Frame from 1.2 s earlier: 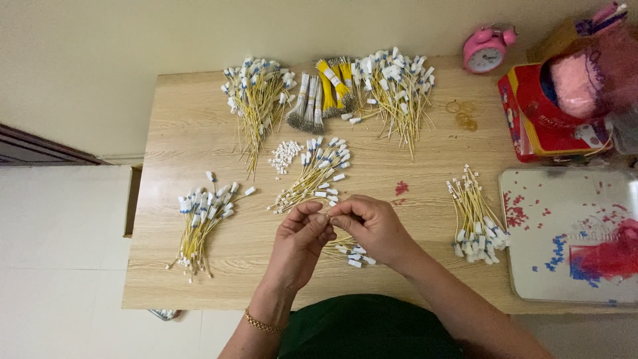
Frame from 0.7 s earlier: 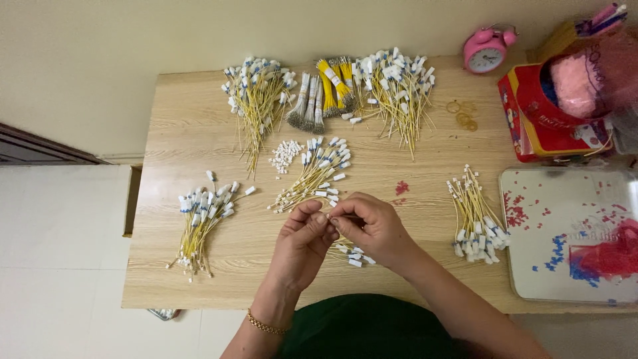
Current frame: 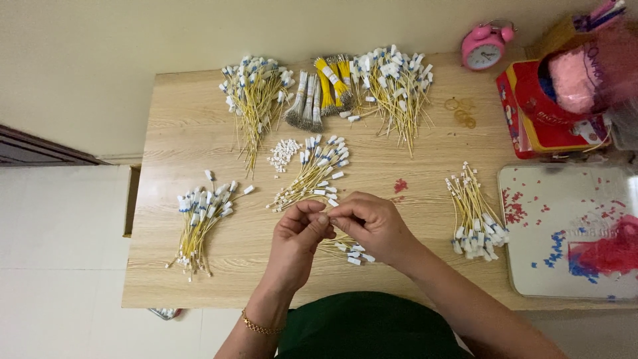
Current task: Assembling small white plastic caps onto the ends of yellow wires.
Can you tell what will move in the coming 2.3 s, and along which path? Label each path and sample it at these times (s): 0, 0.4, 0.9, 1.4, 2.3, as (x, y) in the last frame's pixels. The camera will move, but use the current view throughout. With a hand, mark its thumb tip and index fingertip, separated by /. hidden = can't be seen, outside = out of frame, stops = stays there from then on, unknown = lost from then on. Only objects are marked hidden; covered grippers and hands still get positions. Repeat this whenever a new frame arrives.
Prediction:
left hand: (324, 217)/(321, 206) (322, 216)/(317, 203) (319, 218)/(316, 208) (324, 220)/(320, 211) (313, 246)/(317, 241)
right hand: (334, 219)/(331, 219) (337, 220)/(332, 217) (337, 220)/(330, 219) (334, 222)/(329, 221) (356, 228)/(353, 224)

